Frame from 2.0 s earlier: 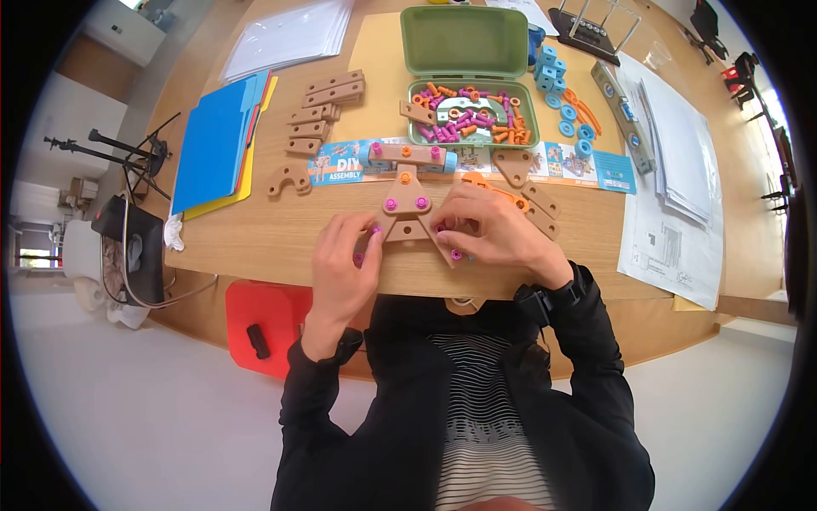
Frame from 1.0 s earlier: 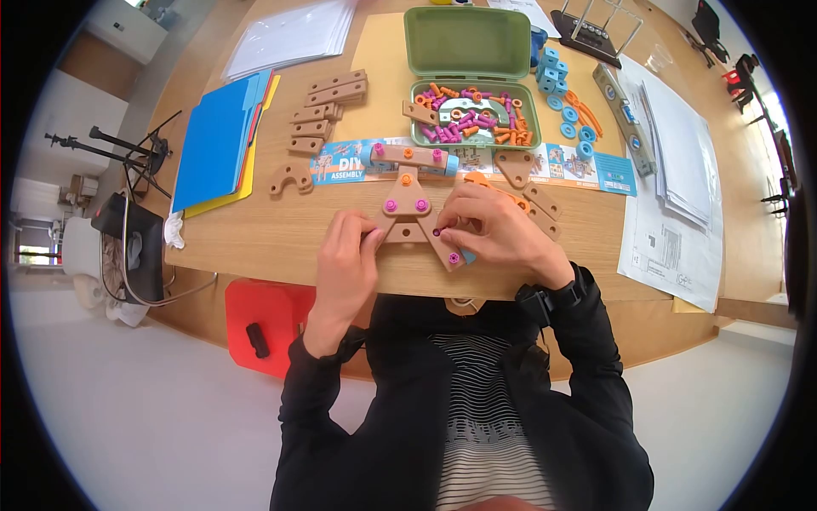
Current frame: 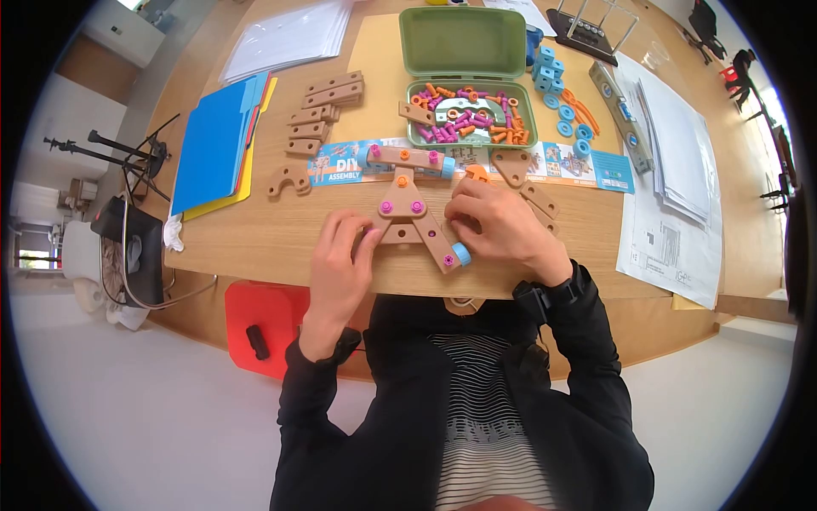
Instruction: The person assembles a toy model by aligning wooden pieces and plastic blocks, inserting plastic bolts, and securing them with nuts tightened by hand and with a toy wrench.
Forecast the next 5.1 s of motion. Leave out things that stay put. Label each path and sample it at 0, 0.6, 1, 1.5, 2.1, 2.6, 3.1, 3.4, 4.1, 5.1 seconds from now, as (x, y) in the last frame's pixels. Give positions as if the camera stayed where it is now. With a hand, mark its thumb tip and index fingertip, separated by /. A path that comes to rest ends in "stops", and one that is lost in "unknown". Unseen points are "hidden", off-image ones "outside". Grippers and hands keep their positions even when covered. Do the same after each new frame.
purple plastic nut: hidden (372, 229) (372, 231) (372, 232) (372, 234) (371, 234) (371, 234) (374, 217) stops
left hand: (373, 233)/(366, 230) (374, 233)/(367, 232) (376, 231)/(368, 228) (376, 235)/(369, 231) (377, 234)/(366, 231) (374, 235)/(367, 229) (378, 237)/(367, 235) (374, 237)/(364, 227) (377, 244)/(364, 212) (377, 223)/(368, 205)
right hand: (457, 222)/(455, 217) (428, 230)/(446, 233) (429, 228)/(443, 229) (429, 229)/(441, 229) (433, 229)/(434, 217) (433, 229)/(434, 216) (432, 230)/(434, 216) (432, 229)/(433, 216) (443, 213)/(442, 211) (450, 219)/(444, 214)

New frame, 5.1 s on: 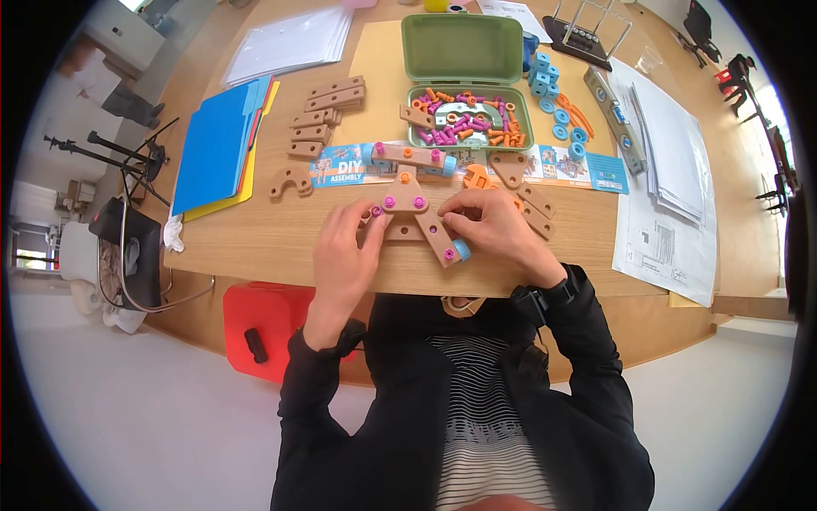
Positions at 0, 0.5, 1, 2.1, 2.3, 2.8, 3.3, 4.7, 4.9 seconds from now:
wooden toy model with blue wheels: (405, 195) (402, 196) (402, 194) (324, 186) (336, 182) (392, 180) (429, 200) (357, 196) (370, 198)
three-hole wooden strip with purple bolts: (405, 230) (405, 230) (405, 230) (411, 206) (407, 194) (431, 192) (399, 194) (417, 193) (398, 191)
purple plastic nut: (377, 211) (406, 208) (437, 206) stops
orange toy wrench: (483, 180) (483, 180) (483, 180) (483, 180) (483, 180) (483, 180) (499, 189) (553, 190) (553, 190)
short wooden strip: hidden hidden hidden hidden hidden hidden (475, 182) (508, 194) (508, 194)
left hand: (379, 222)/(370, 205) (368, 212)/(360, 204) (381, 227)/(370, 207) (312, 226)/(299, 208) (320, 223)/(307, 204) (370, 219)/(358, 199) (405, 236)/(395, 215) (348, 237)/(334, 221) (357, 239)/(343, 222)
right hand: (450, 218)/(443, 214) (451, 216)/(446, 213) (452, 217)/(447, 213) (431, 222)/(445, 210) (429, 212)/(444, 202) (459, 195)/(460, 194) (514, 209)/(519, 189) (439, 216)/(439, 209) (451, 207)/(451, 198)

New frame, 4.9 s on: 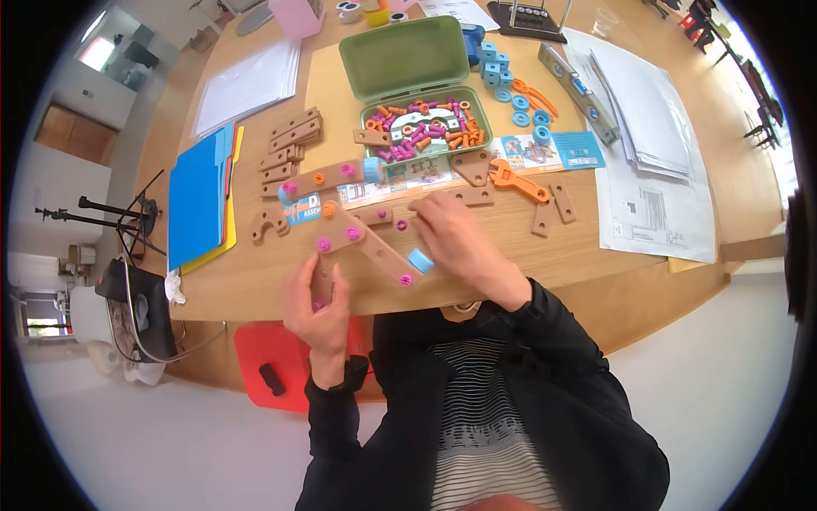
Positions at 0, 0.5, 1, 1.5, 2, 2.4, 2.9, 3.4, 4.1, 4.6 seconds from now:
wooden toy model with blue wheels: (336, 229) (443, 219) (448, 219) (440, 221) (435, 220) (434, 219) (432, 219) (431, 220) stops
left hand: (331, 269)/(314, 257) (422, 262)/(409, 239) (429, 265)/(417, 238) (436, 268)/(418, 236) (433, 261)/(411, 230) (431, 265)/(412, 231) (420, 264)/(410, 230) (425, 264)/(411, 229) (399, 255)/(389, 228) (389, 210)/(379, 180)
right hand: (416, 222)/(416, 212) (461, 239)/(461, 221) (468, 236)/(464, 216) (458, 236)/(454, 216) (452, 238)/(450, 217) (451, 235)/(449, 214) (451, 235)/(451, 211) (450, 241)/(450, 210) (455, 246)/(456, 215) (455, 245)/(455, 216)

